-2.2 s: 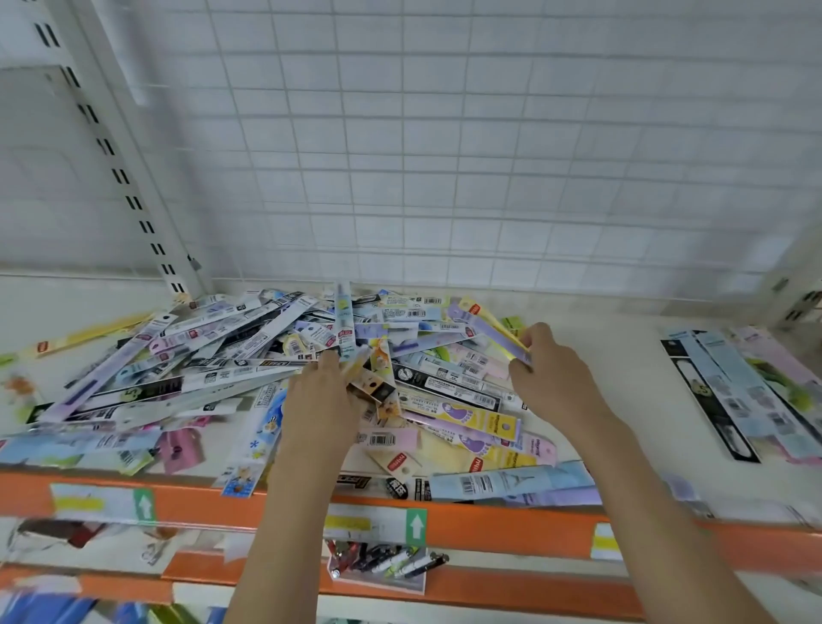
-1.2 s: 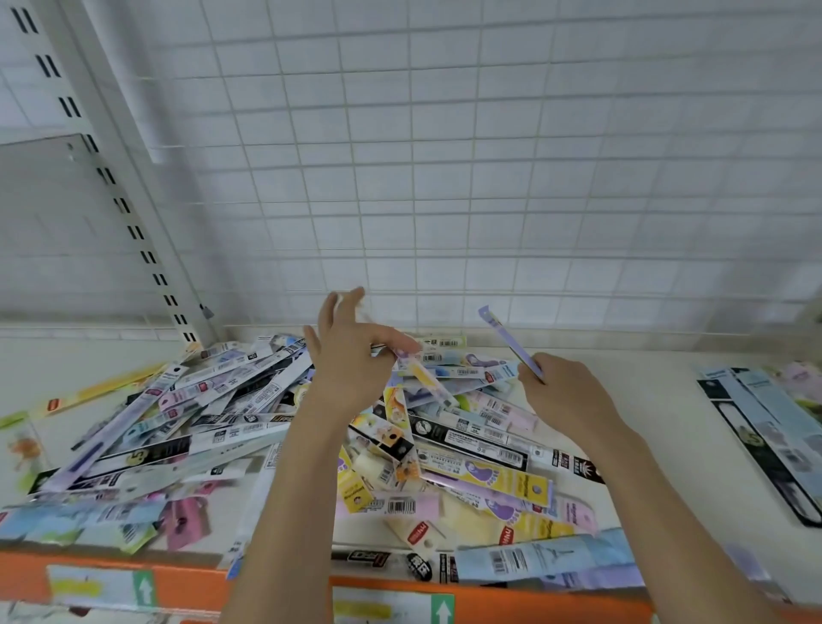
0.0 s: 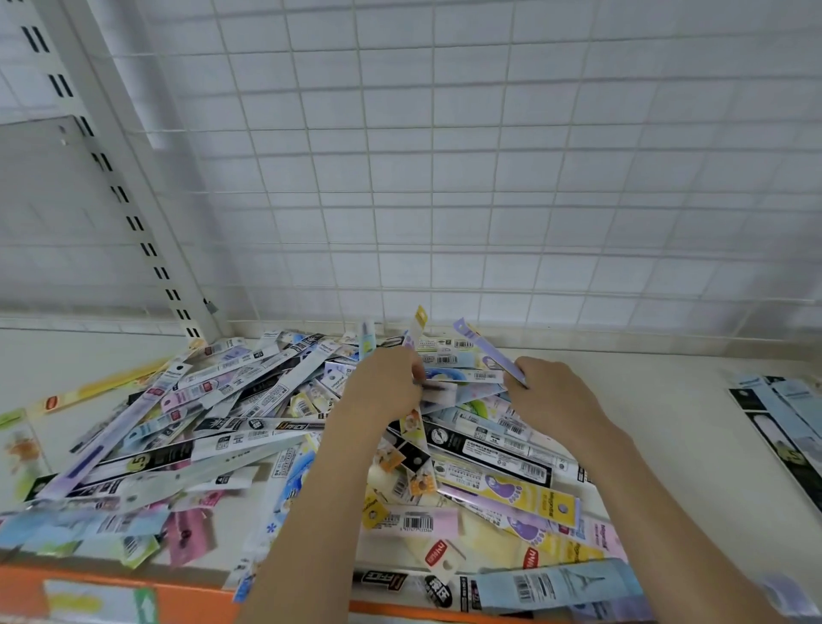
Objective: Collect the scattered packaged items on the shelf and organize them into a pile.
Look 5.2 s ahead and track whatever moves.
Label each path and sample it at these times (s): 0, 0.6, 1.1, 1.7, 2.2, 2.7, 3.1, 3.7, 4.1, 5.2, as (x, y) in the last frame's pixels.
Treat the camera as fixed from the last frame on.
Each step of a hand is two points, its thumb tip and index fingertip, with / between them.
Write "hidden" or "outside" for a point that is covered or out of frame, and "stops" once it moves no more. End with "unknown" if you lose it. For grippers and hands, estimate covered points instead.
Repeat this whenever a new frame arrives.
bunch of pen refill packets (purple, blue, black): (492, 352) (489, 351) (516, 340) (493, 344) (546, 334) (564, 341) (571, 362) (565, 374) (584, 387) (578, 398)
bunch of pen refill packets (purple, yellow, black): (414, 335) (385, 324) (400, 341) (372, 342) (403, 354) (425, 334) (441, 325) (410, 351) (436, 357) (427, 387)
left hand: (413, 377)/(424, 373) (433, 365)/(418, 382) (397, 393)/(414, 358) (385, 371)/(362, 320) (415, 378)/(385, 402) (435, 380)/(436, 395) (452, 354)/(469, 364) (415, 376)/(430, 399) (429, 387)/(457, 392) (441, 423)/(426, 386)
right hand: (514, 374)/(526, 395) (500, 374)/(520, 397) (519, 371)/(536, 388) (503, 366)/(497, 362) (545, 373)/(551, 366) (560, 368)/(558, 390) (572, 396)/(545, 383) (547, 407)/(547, 394) (596, 409)/(574, 411) (599, 417)/(615, 434)

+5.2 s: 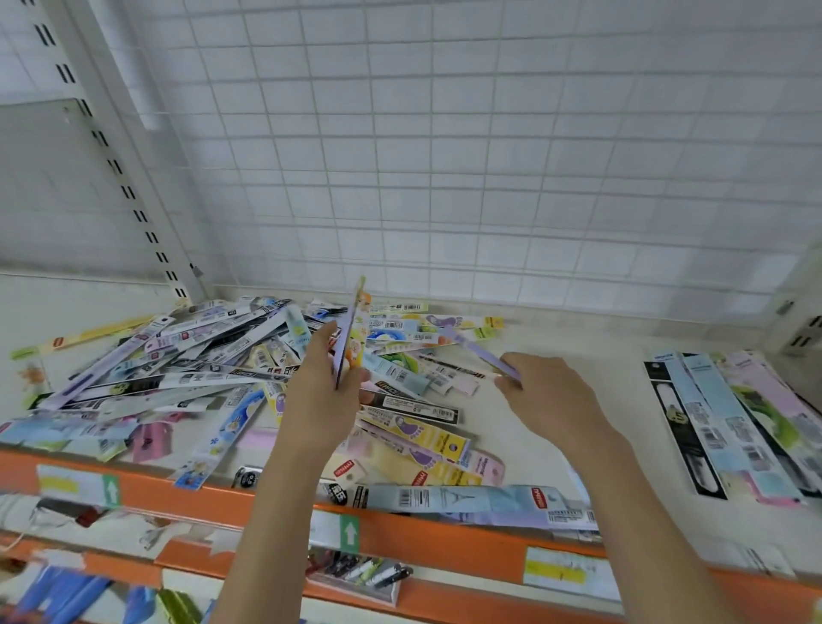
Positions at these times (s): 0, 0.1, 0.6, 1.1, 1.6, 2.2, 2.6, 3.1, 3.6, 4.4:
bunch of pen refill packets (purple, blue, black): (485, 354) (500, 345) (508, 337) (501, 344) (470, 341) (442, 336) (470, 335) (378, 308) (325, 306) (427, 294)
bunch of pen refill packets (purple, yellow, black): (349, 335) (356, 331) (387, 362) (383, 336) (355, 331) (337, 311) (392, 334) (235, 280) (205, 297) (353, 344)
left hand: (358, 364)/(350, 334) (351, 362)/(357, 374) (397, 377)/(367, 393) (387, 376)/(381, 377) (359, 359)/(360, 349) (338, 323)/(343, 340) (373, 355)/(359, 363) (241, 302)/(227, 332) (206, 323)/(178, 341) (328, 364)/(318, 364)
right hand: (502, 371)/(512, 385) (512, 367)/(517, 380) (496, 367)/(512, 369) (507, 369)/(515, 337) (473, 358)/(486, 377) (437, 357)/(457, 378) (469, 356)/(477, 372) (380, 330)/(393, 345) (329, 330)/(340, 338) (425, 321)/(420, 326)

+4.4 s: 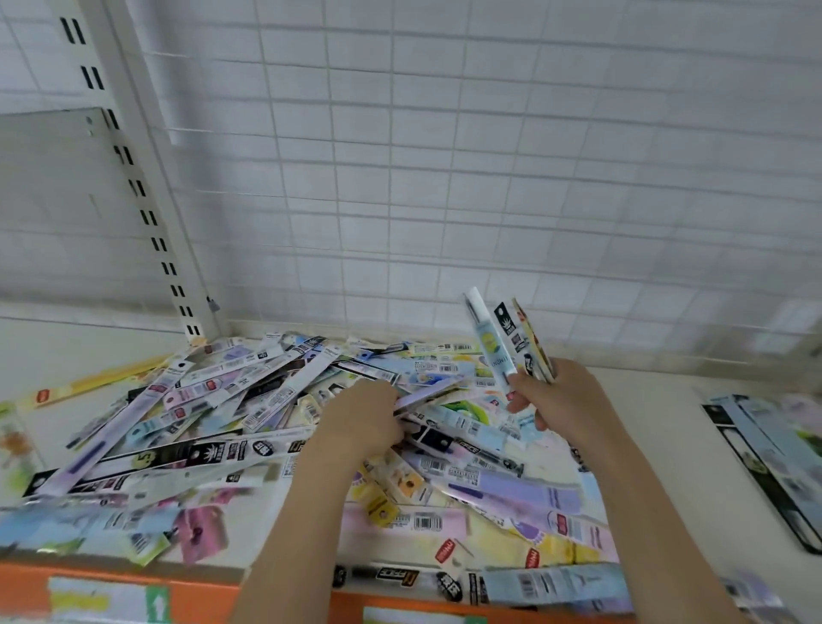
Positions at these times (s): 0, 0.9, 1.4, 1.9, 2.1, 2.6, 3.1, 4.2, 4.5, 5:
bunch of pen refill packets (purple, blue, black): (516, 345) (511, 353) (403, 370) (427, 361) (429, 367) (431, 367) (414, 368) (355, 361) (433, 344) (479, 356)
bunch of pen refill packets (purple, yellow, black): (424, 396) (367, 297) (320, 322) (347, 379) (341, 400) (325, 376) (283, 332) (222, 352) (280, 363) (395, 420)
left hand: (394, 420)/(388, 422) (380, 310)/(369, 340) (323, 352)/(319, 368) (366, 426)/(319, 430) (348, 463)/(309, 442) (313, 395)/(289, 425) (275, 367)/(307, 344) (233, 371)/(216, 407) (283, 392)/(259, 416) (358, 441)/(364, 440)
right hand: (515, 374)/(509, 380) (504, 367)/(506, 356) (395, 405)/(433, 402) (432, 391)/(445, 395) (433, 397)/(443, 397) (430, 393)/(445, 401) (409, 393)/(424, 403) (341, 380)/(374, 403) (410, 352)/(429, 385) (474, 399)/(480, 379)

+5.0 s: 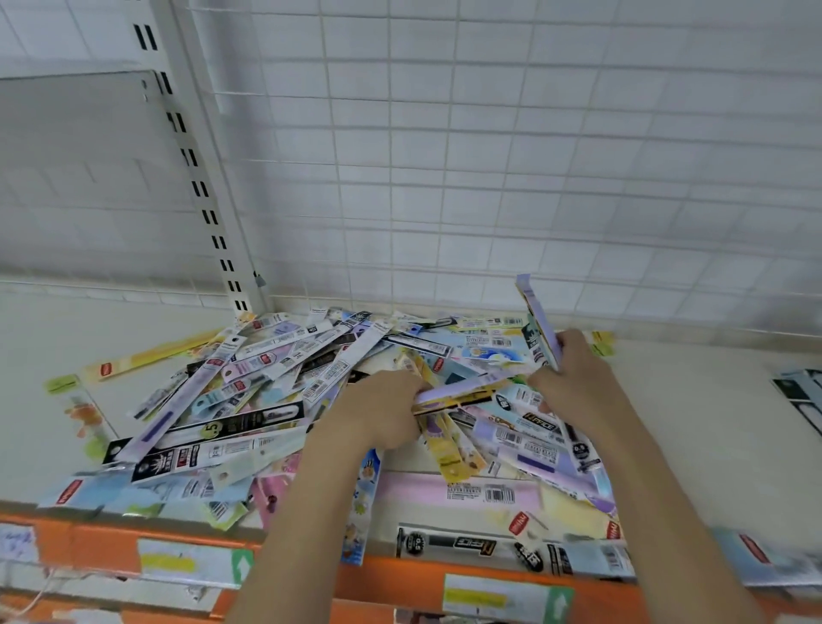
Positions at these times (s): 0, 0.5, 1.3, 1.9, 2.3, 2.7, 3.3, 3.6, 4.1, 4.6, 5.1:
bunch of pen refill packets (purple, blue, black): (542, 328) (547, 342) (575, 374) (600, 394) (707, 338) (737, 357) outside outside outside outside outside
bunch of pen refill packets (purple, yellow, black): (456, 392) (437, 341) (462, 360) (479, 358) (499, 357) (527, 363) (610, 332) (647, 344) (683, 393) (802, 402) (785, 414)
left hand: (420, 414)/(426, 413) (418, 361)/(405, 375) (427, 373)/(425, 375) (457, 378)/(445, 371) (484, 376)/(469, 374) (517, 381)/(499, 387) (626, 361)/(599, 381) (683, 370)/(675, 392) (727, 389)/(716, 398) outside/(771, 381) (775, 406)/(743, 390)
right hand: (537, 371)/(543, 352) (543, 372)/(539, 384) (566, 405)/(574, 414) (590, 416)/(631, 443) (696, 341)/(683, 385) (703, 348)/(692, 383) outside/(811, 363) outside (813, 406)/outside outside outside

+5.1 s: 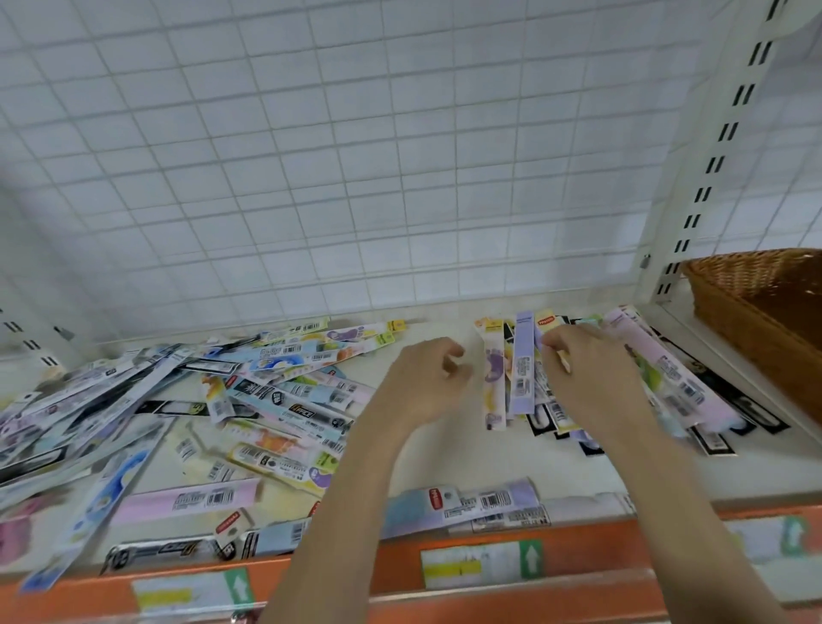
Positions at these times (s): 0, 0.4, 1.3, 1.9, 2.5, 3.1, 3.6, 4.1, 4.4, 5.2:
bunch of pen refill packets (light blue, yellow, pink): (405, 515) (405, 515) (306, 432) (315, 431) (280, 373) (263, 349) (50, 343) (81, 344) (107, 378) (182, 377)
bunch of pen refill packets (lavender, yellow): (485, 502) (485, 502) (485, 502) (485, 502) (413, 509) (396, 419) (285, 388) (263, 446) (301, 372) (345, 377)
left hand: (469, 363)/(465, 352) (381, 453)/(380, 450) (283, 446)/(277, 448) (318, 449)/(315, 441) (259, 395)/(268, 380) (247, 375)/(241, 368) (80, 372)/(76, 376) (79, 386)/(85, 392) (115, 409)/(78, 434) (161, 412)/(160, 406)
right hand: (551, 343)/(545, 344) (452, 467)/(458, 447) (428, 431)/(425, 435) (406, 440)/(405, 443) (372, 522)/(384, 499) (366, 431)/(379, 442) (269, 405)/(267, 397) (214, 469)/(240, 466) (231, 401)/(253, 416) (305, 401)/(302, 410)

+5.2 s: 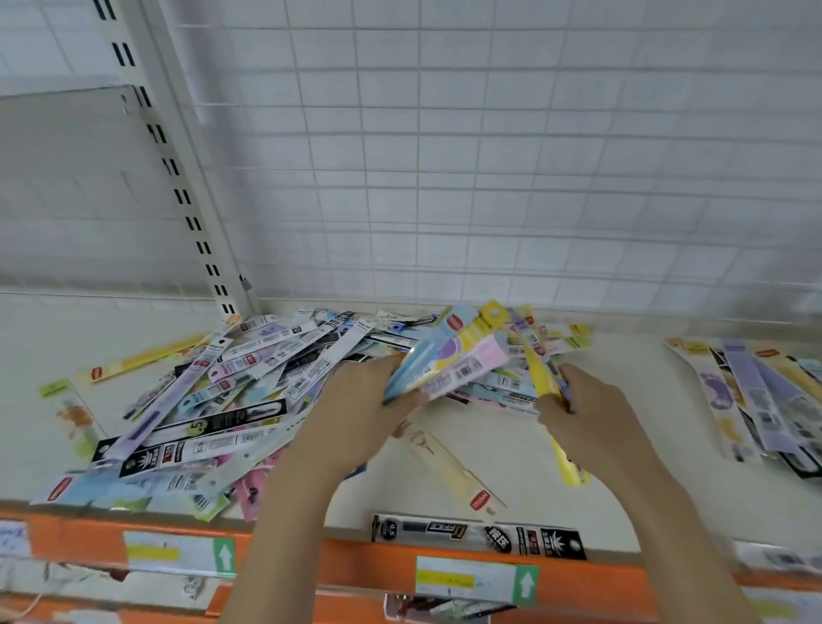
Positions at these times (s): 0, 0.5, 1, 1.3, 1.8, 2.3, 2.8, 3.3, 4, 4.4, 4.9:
bunch of pen refill packets (light blue, yellow, pink): (443, 354) (357, 294) (333, 322) (316, 321) (319, 316) (368, 368) (354, 308) (363, 308) (367, 314) (362, 320) (366, 324)
bunch of pen refill packets (lavender, yellow): (542, 376) (490, 380) (427, 399) (448, 382) (490, 335) (490, 342) (515, 342) (496, 360) (508, 356) (504, 363) (510, 363)
left hand: (428, 387)/(419, 380) (383, 320)/(408, 341) (352, 364)/(358, 362) (336, 354)/(344, 353) (344, 347)/(349, 364) (385, 413)/(348, 421) (364, 336)/(363, 355) (384, 331)/(366, 363) (366, 345)/(379, 361) (361, 351)/(374, 354) (366, 354)/(369, 363)
right hand: (551, 399)/(564, 409) (490, 394)/(500, 411) (418, 439)/(448, 441) (443, 408)/(460, 409) (488, 366)/(487, 383) (472, 365)/(489, 365) (504, 357)/(501, 369) (492, 396)/(504, 391) (515, 367)/(529, 371) (511, 374)/(530, 396) (496, 384)/(534, 385)

